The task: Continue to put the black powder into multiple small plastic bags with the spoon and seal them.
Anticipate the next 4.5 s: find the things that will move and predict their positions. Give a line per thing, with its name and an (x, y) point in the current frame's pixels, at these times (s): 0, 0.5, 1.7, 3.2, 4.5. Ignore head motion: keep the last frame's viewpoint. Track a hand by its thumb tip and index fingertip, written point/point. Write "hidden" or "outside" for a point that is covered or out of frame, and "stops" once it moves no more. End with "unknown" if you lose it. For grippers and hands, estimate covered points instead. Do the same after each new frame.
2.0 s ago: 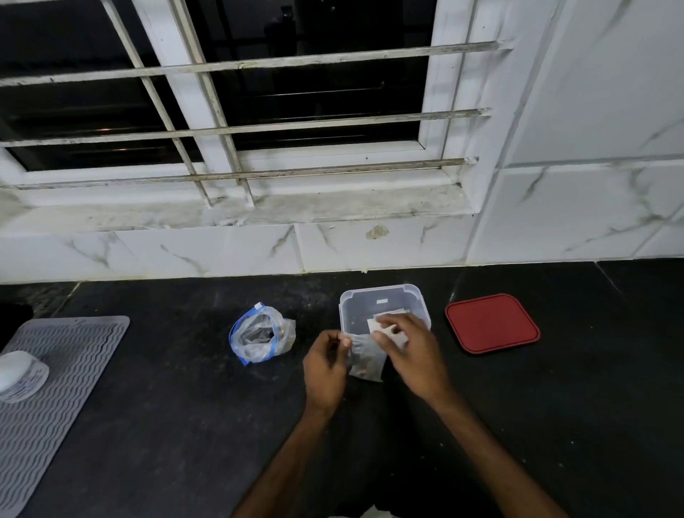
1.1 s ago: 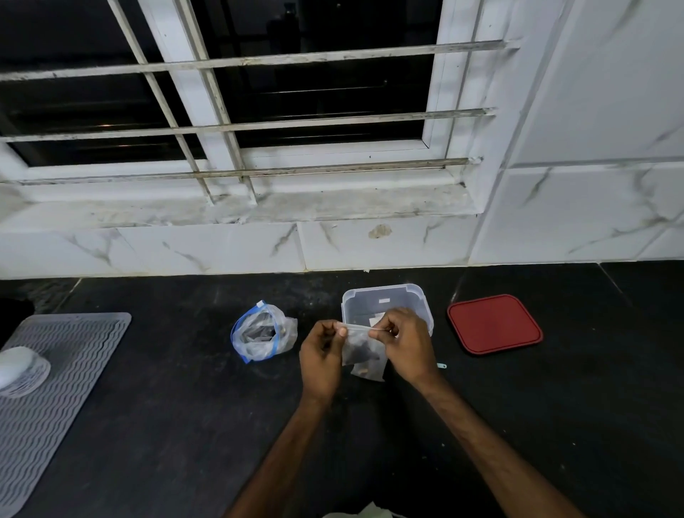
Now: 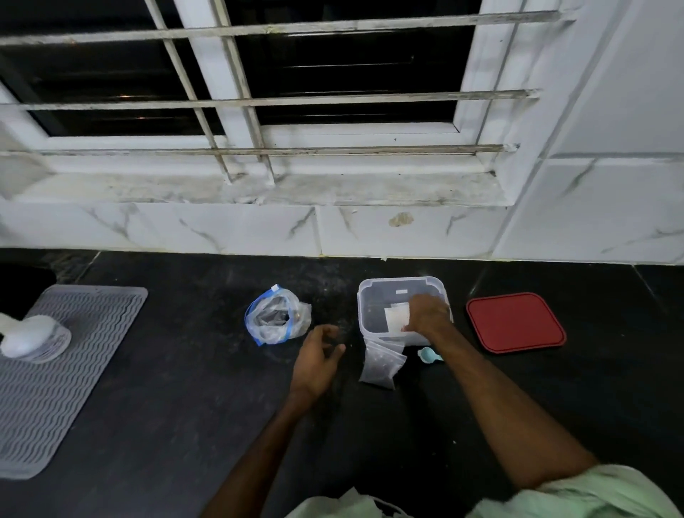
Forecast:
small clear zip bag: hidden (375, 303) (353, 337) (363, 331) (357, 327)
left hand: (342, 347)/(337, 330) (341, 306)/(340, 297) (352, 337)/(346, 351) (352, 340)/(356, 344) (335, 327)/(335, 328)
right hand: (405, 327)/(415, 305) (395, 316)/(396, 303) (347, 322)/(357, 330) (359, 330)/(360, 336) (374, 323)/(381, 330)

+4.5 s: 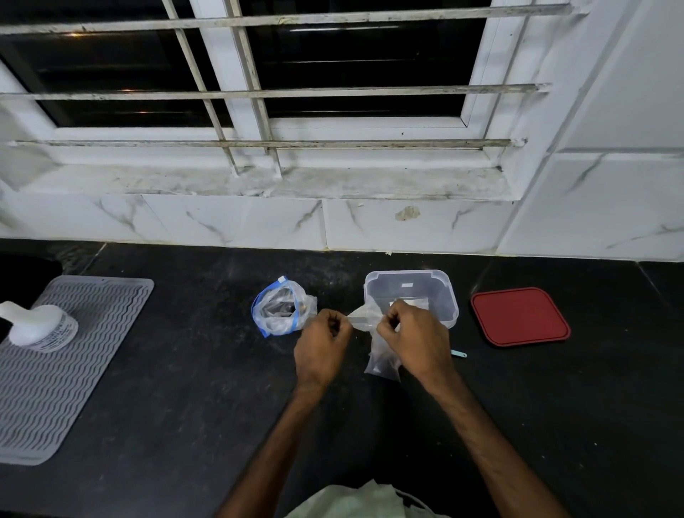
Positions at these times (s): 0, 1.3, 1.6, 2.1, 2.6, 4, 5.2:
small clear zip bag: (366, 317) (364, 316) (368, 316) (362, 321) (365, 327) (371, 337) (380, 367)
light blue plastic spoon: (457, 354) (457, 354) (457, 354) (457, 354) (457, 354) hidden (469, 341)
left hand: (343, 317)/(344, 319) (384, 337)/(355, 292) (378, 326)/(374, 305) (375, 328)/(363, 307) (388, 332)/(369, 304) (385, 339)/(377, 313) (403, 380)/(368, 346)
right hand: (383, 314)/(390, 321) (379, 321)/(382, 304) (368, 315)/(372, 302) (367, 308)/(373, 304) (368, 325)/(360, 315) (348, 347)/(364, 342) (469, 353)/(474, 352)

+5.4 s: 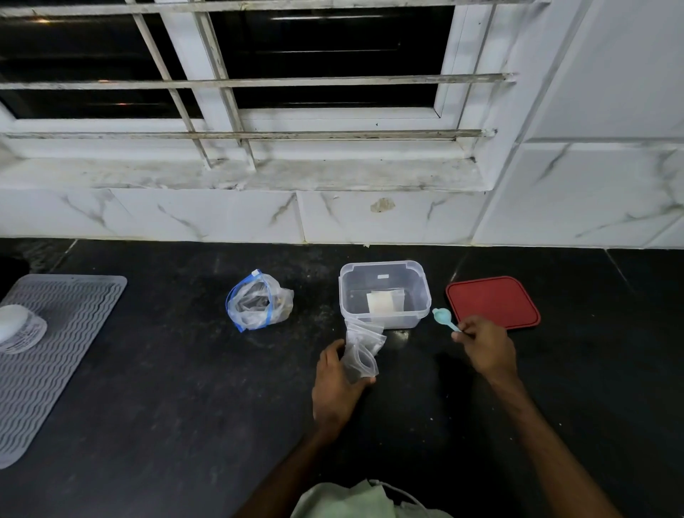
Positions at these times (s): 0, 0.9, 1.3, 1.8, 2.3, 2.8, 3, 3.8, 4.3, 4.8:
small clear zip bag: (359, 363) (355, 359) (357, 366) (337, 345) (355, 362) (348, 371) stops
light blue plastic spoon: (447, 320) (444, 289) (430, 290) (419, 294) (422, 285) (395, 276) (308, 293) (263, 297) (270, 296) (265, 285)
left hand: (374, 380)/(343, 342) (376, 368)/(327, 341) (374, 385)/(326, 346) (359, 350)/(324, 354) (375, 380)/(326, 350) (349, 377)/(304, 352) (270, 333)/(248, 342) (241, 315)/(235, 316) (262, 298)/(247, 299) (255, 291)/(254, 299)
right hand: (453, 335)/(459, 333) (443, 307)/(450, 307) (429, 308)/(437, 308) (419, 312)/(428, 309) (422, 302)/(431, 300) (397, 292)/(405, 292) (318, 300)/(323, 299) (273, 294)/(274, 293) (280, 300)/(279, 295) (273, 284)/(276, 277)

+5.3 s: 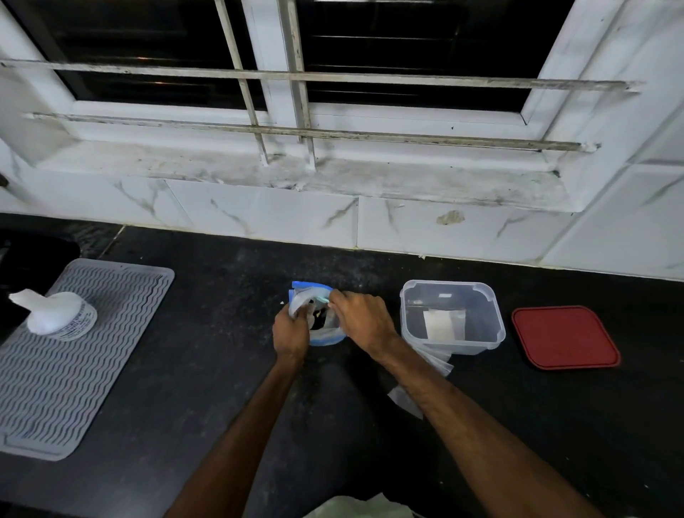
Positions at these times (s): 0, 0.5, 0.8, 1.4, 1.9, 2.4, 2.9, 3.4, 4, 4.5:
small clear zip bag: (404, 399) (404, 399) (404, 399) (404, 399) (404, 399) (404, 399) (404, 399) (419, 380) (419, 385) (420, 387)
light blue plastic spoon: (323, 300) (319, 301) (323, 306) (322, 311) (329, 324) (335, 322) (389, 333) (438, 378) (432, 379) (417, 355)
blue-zip bag of black powder: (316, 313) (315, 311) (315, 311) (318, 312) (324, 318) (323, 319) (321, 342) stops
left hand: (307, 305)/(308, 306) (303, 301)/(307, 303) (299, 302)/(300, 301) (313, 326)/(310, 325) (313, 324)/(308, 323) (313, 325)/(300, 320) (383, 368)/(351, 349) (438, 393)/(412, 371) (433, 397)/(412, 370) (368, 379)/(349, 366)
right hand: (335, 308)/(333, 293) (345, 331)/(335, 309) (346, 317)/(337, 303) (336, 313)/(335, 305) (338, 324)/(340, 328) (351, 323)/(348, 333) (407, 336)/(403, 344) (458, 378)/(455, 390) (440, 374)/(438, 373) (437, 357)/(432, 356)

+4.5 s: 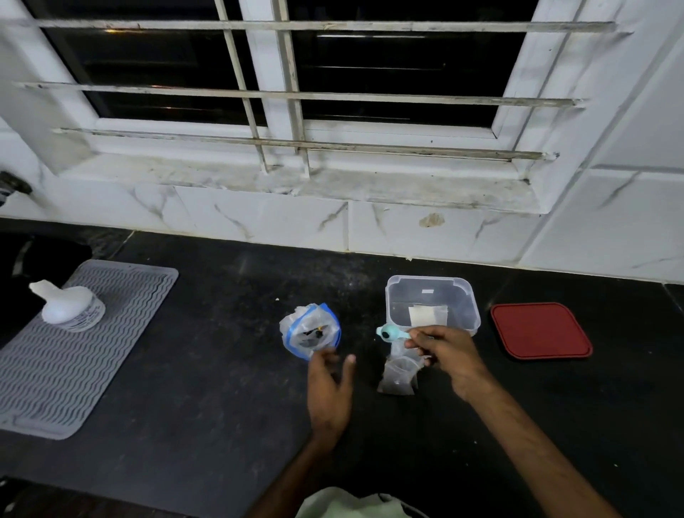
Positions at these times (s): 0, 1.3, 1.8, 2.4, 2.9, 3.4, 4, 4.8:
light blue plastic spoon: (395, 334) (310, 326) (312, 325) (402, 331) (407, 365) (404, 361) (404, 336) (310, 324)
left hand: (352, 359)/(335, 349) (292, 330)/(282, 319) (284, 333)/(276, 317) (386, 368)/(358, 339) (401, 374)/(396, 361) (399, 378)/(392, 354) (371, 384)/(354, 345) (290, 331)/(286, 329)
right hand: (412, 336)/(408, 335) (317, 323)/(318, 323) (328, 327)/(317, 326) (420, 336)/(416, 333) (417, 367)/(407, 358) (421, 362)/(408, 354) (423, 340)/(419, 335) (315, 325)/(312, 323)

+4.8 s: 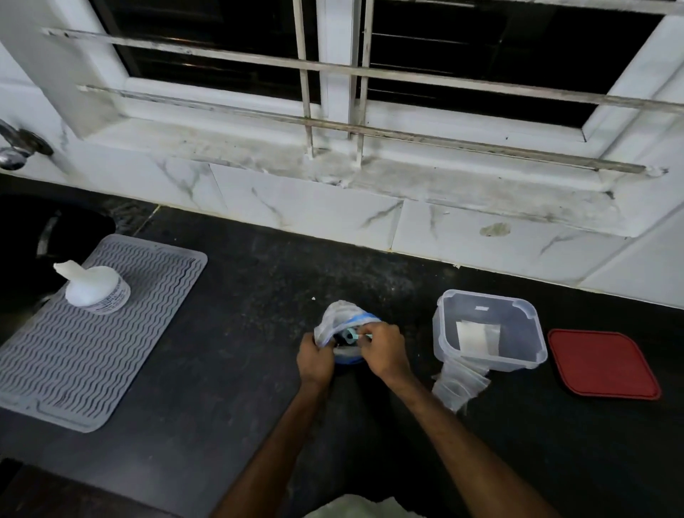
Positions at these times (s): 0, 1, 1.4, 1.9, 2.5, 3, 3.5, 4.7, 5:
small clear zip bag: (452, 393) (452, 393) (452, 393) (466, 407) (465, 408) (467, 416) (468, 415) (488, 404) (481, 403)
light blue plastic spoon: (355, 335) (375, 339) (474, 372) (484, 397) (478, 399) (476, 407) (489, 396) (592, 433) (592, 433)
left hand: (332, 340)/(327, 337) (334, 331)/(308, 330) (428, 404)/(417, 379) (448, 396)/(452, 382) (456, 408)/(460, 383) (457, 419)/(462, 385) (453, 409)/(465, 388) (465, 386)/(465, 384) (464, 384)/(464, 381)
right hand: (361, 338)/(356, 334) (388, 344)/(382, 342) (489, 378)/(481, 370) (491, 395)/(483, 391) (481, 400)/(471, 388) (477, 395)/(471, 394) (502, 393)/(494, 397) (495, 387)/(495, 372) (478, 385)/(479, 383)

